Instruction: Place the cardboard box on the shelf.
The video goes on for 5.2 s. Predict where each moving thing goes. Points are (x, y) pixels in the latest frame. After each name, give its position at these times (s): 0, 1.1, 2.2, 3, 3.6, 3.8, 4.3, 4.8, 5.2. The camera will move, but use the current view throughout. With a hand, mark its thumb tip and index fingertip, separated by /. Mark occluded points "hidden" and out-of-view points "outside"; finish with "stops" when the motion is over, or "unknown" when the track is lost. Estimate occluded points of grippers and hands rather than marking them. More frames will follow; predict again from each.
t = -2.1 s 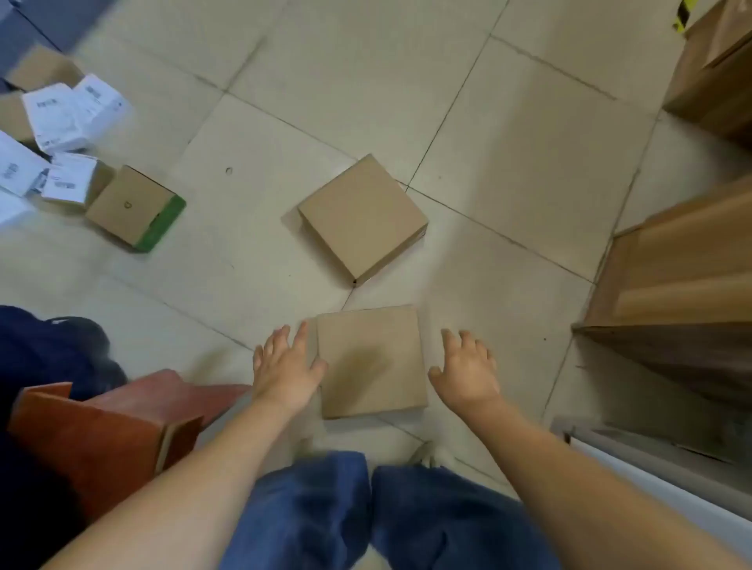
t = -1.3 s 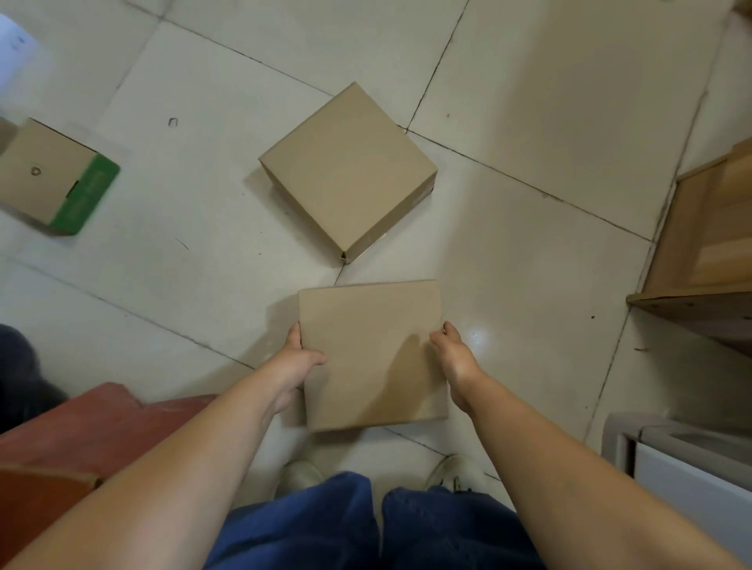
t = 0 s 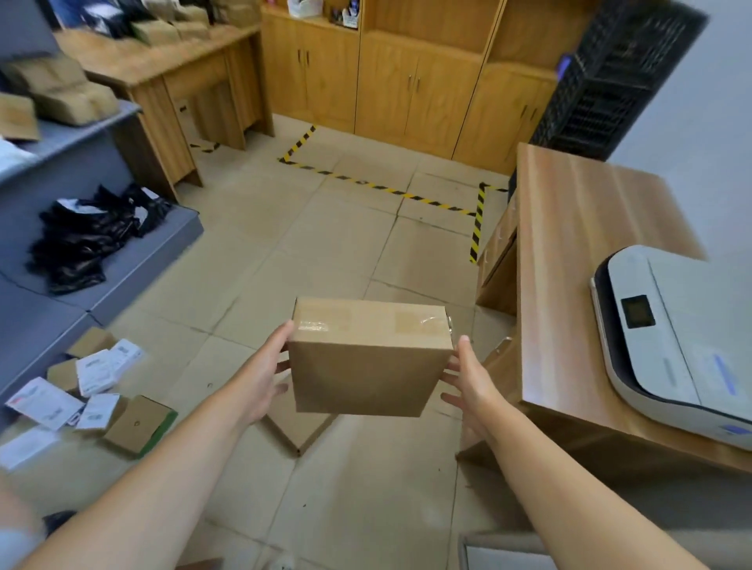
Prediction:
cardboard box labeled 菏泽: (371, 356) (381, 248) (370, 212) (297, 142) (388, 91) (432, 69) (458, 36) outside outside
left hand: (291, 323)/(311, 334) (279, 290)/(279, 230) (244, 252)/(239, 142) (198, 216)/(204, 151) (326, 143)/(317, 112) (379, 121)/(368, 86) (411, 84)/(398, 38) (402, 33)/outside (411, 28)/outside
right hand: (465, 340)/(439, 349) (451, 319)/(478, 305) (567, 183)/(577, 109) (390, 145)/(474, 90) (411, 166)/(477, 120) (449, 138)/(508, 97) (471, 88)/(513, 54) (443, 37)/(480, 10) (444, 27)/(477, 5)

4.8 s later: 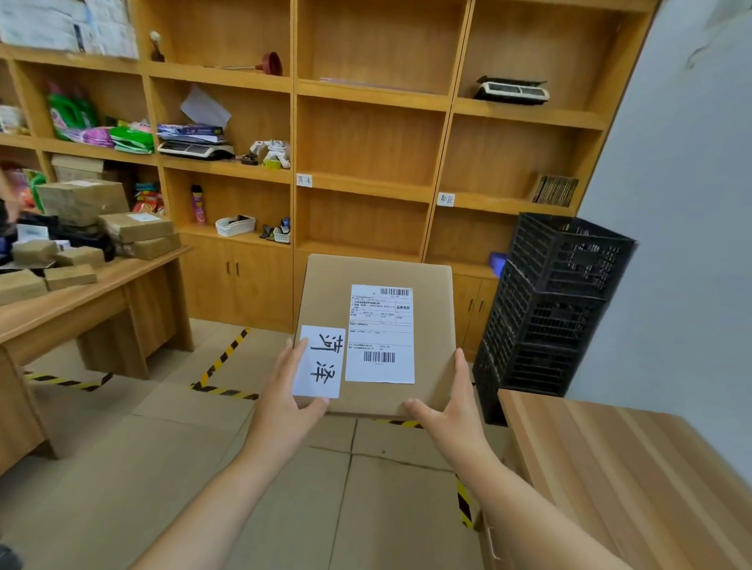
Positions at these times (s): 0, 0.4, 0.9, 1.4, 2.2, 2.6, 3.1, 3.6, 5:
cardboard box labeled 菏泽: (375, 336) (375, 286) (390, 235) (364, 216) (332, 200) (336, 187) (332, 173) (319, 160) (313, 158)
left hand: (325, 395)/(306, 336) (342, 334)/(334, 291) (370, 271)/(362, 243) (348, 244)/(343, 223) (319, 219)/(315, 203) (326, 206)/(322, 193) (323, 193)/(319, 179) (309, 177)/(309, 165) (300, 171)/(308, 157)
right hand: (404, 401)/(458, 345) (394, 332)/(437, 298) (404, 265)/(425, 240) (377, 239)/(392, 219) (342, 220)/(351, 207) (347, 204)/(352, 190) (342, 191)/(345, 178) (328, 178)/(331, 167) (321, 170)/(324, 160)

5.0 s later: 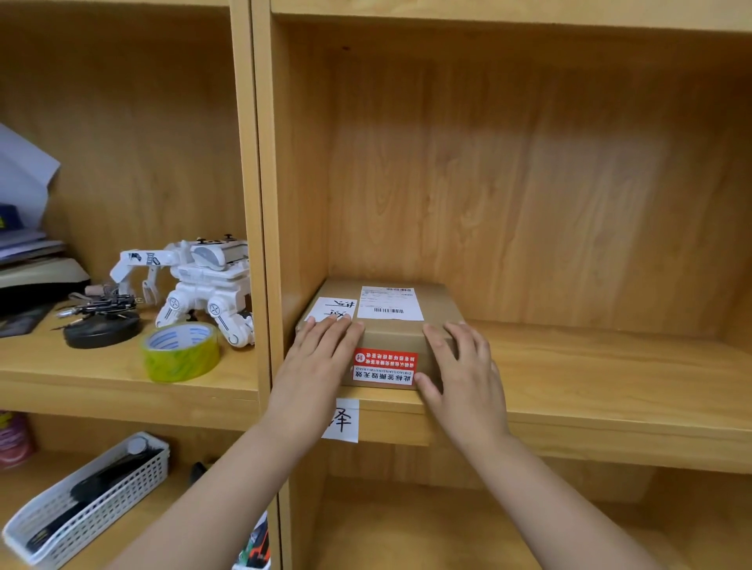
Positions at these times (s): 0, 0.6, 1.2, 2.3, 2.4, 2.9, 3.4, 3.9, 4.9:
cardboard box labeled 菏泽: (383, 329) (379, 332) (386, 345) hidden hidden hidden hidden hidden hidden
left hand: (322, 390)/(354, 326) (360, 376)/(380, 325) (537, 498)/(578, 449) unknown
right hand: (417, 378)/(430, 329) (424, 390)/(443, 321) (621, 526)/(663, 445) unknown

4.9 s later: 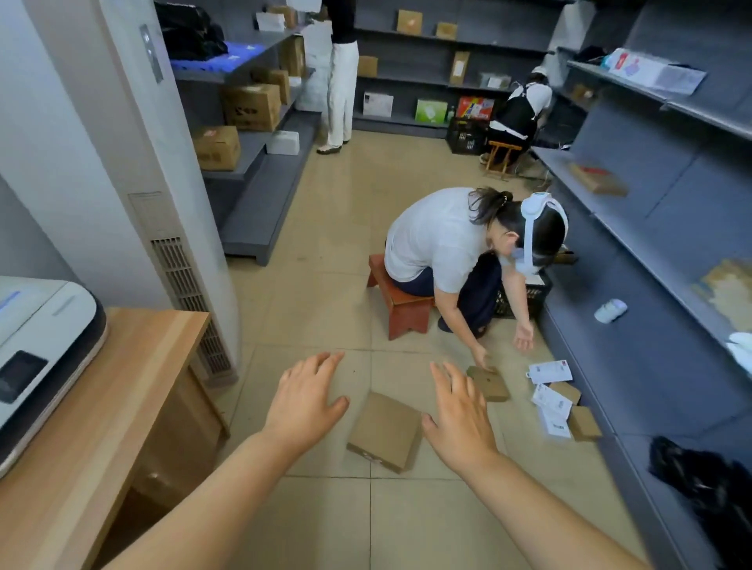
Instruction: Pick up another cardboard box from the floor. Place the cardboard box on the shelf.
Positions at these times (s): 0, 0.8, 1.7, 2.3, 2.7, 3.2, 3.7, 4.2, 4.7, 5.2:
cardboard box labeled 枣庄: (385, 430) (385, 430) (385, 430) (382, 426) (374, 391) (356, 369) (335, 304) (285, 215) (261, 177) (246, 149)
left hand: (346, 395)/(340, 347) (389, 315)/(383, 295) (355, 410)/(351, 399) (366, 408)/(365, 406) (364, 385)/(350, 378) (345, 361)/(326, 357) (317, 298)/(301, 294) (284, 221)/(254, 201) (272, 190)/(257, 171) (288, 162)/(219, 142)
right hand: (424, 409)/(435, 356) (444, 331)/(440, 306) (401, 405)/(402, 390) (399, 410)/(418, 406) (390, 389)/(396, 386) (379, 367)/(381, 352) (366, 304)/(364, 277) (310, 217)/(324, 191) (268, 193)/(295, 159) (283, 184)/(271, 121)

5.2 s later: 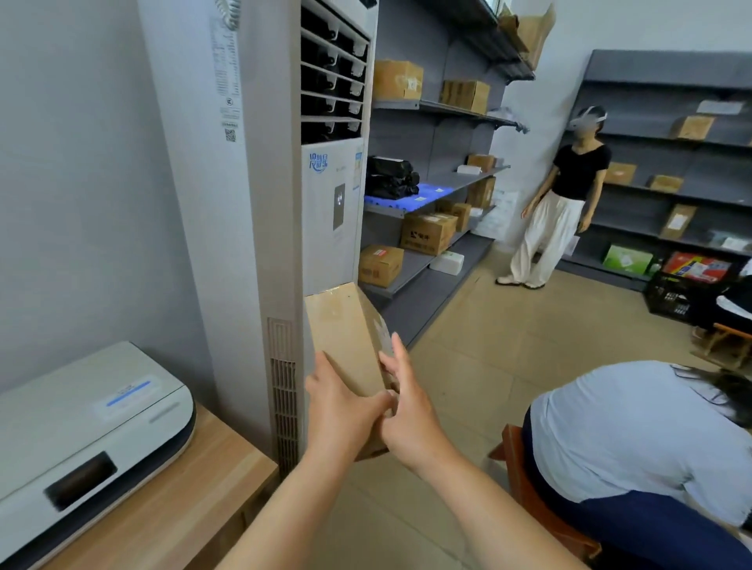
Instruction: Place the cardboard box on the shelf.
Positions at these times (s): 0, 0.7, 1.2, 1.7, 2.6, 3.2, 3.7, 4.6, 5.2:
cardboard box labeled 枣庄: (350, 358) (358, 344) (372, 339) (392, 352) (152, 360) outside outside hidden hidden
left hand: (394, 390)/(325, 342) (342, 367)/(293, 308) (330, 363)/(279, 317) (332, 396)/(296, 349) (99, 432)/(36, 401) outside unknown
right hand: (378, 415)/(392, 333) (408, 397)/(422, 339) (418, 389)/(435, 336) (442, 395)/(455, 335) (231, 376)/(221, 321) (15, 465)/outside outside unknown

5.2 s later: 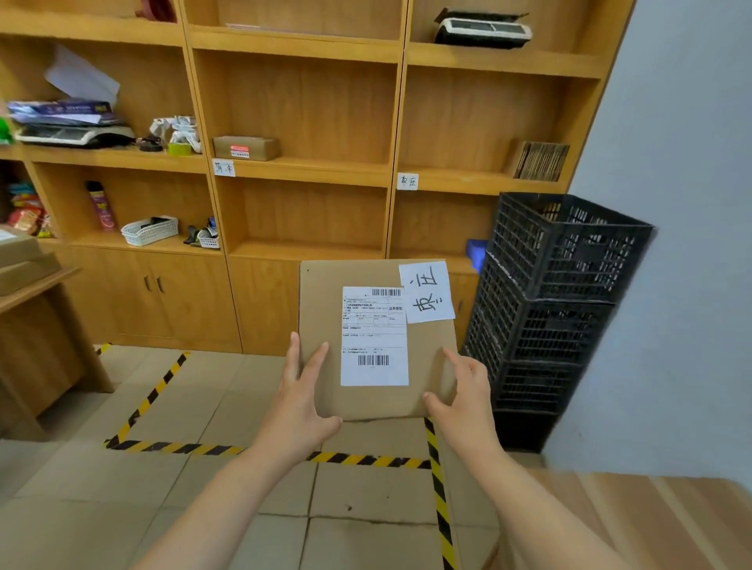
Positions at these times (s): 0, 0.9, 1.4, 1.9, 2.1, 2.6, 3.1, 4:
cardboard box labeled 枣庄: (377, 340) (404, 239) (412, 209) (434, 190) (437, 185) (432, 163) (426, 153) (424, 153)
left hand: (344, 414)/(324, 336) (386, 277)/(373, 237) (393, 238)/(387, 206) (419, 212)/(412, 185) (423, 207)/(419, 181) (420, 184)/(415, 161) (415, 162)/(415, 153) (403, 167)/(410, 154)
right hand: (424, 391)/(444, 342) (427, 273)/(438, 247) (427, 238)/(438, 219) (444, 215)/(454, 197) (447, 211)/(457, 193) (442, 186)/(450, 170) (440, 166)/(444, 157) (438, 167)/(440, 147)

